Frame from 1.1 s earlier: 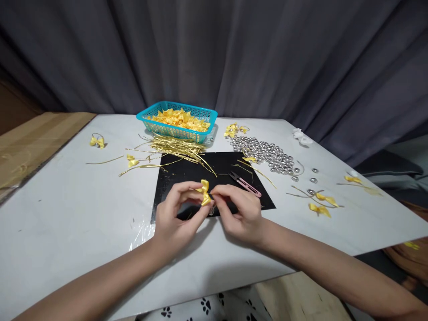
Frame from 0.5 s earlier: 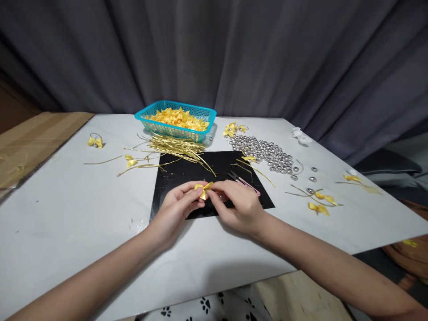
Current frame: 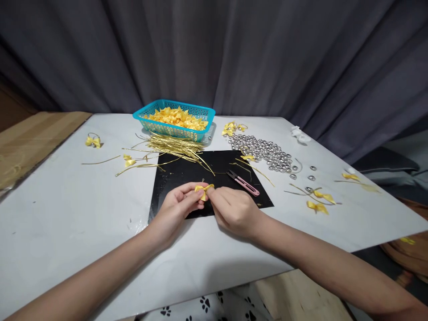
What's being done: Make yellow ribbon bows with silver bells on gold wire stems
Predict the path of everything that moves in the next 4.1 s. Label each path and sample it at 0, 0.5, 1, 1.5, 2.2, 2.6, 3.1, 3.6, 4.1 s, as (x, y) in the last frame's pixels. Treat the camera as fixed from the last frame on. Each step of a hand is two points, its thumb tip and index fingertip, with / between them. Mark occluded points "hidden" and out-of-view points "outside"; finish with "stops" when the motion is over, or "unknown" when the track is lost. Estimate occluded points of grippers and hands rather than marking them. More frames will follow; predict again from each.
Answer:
left hand: (207, 189)/(208, 186) (203, 188)/(202, 190) (202, 186)/(200, 188) (203, 188)/(199, 189) (203, 188)/(199, 189) (203, 188)/(199, 188) (201, 191)/(201, 191) (199, 201)/(209, 201) (199, 204)/(211, 201)
right hand: (214, 198)/(207, 201) (217, 186)/(209, 185) (219, 188)/(208, 186) (219, 191)/(206, 190) (219, 190)/(208, 191) (218, 191)/(206, 190) (218, 193)/(207, 192) (221, 202)/(210, 199) (217, 199)/(210, 198)

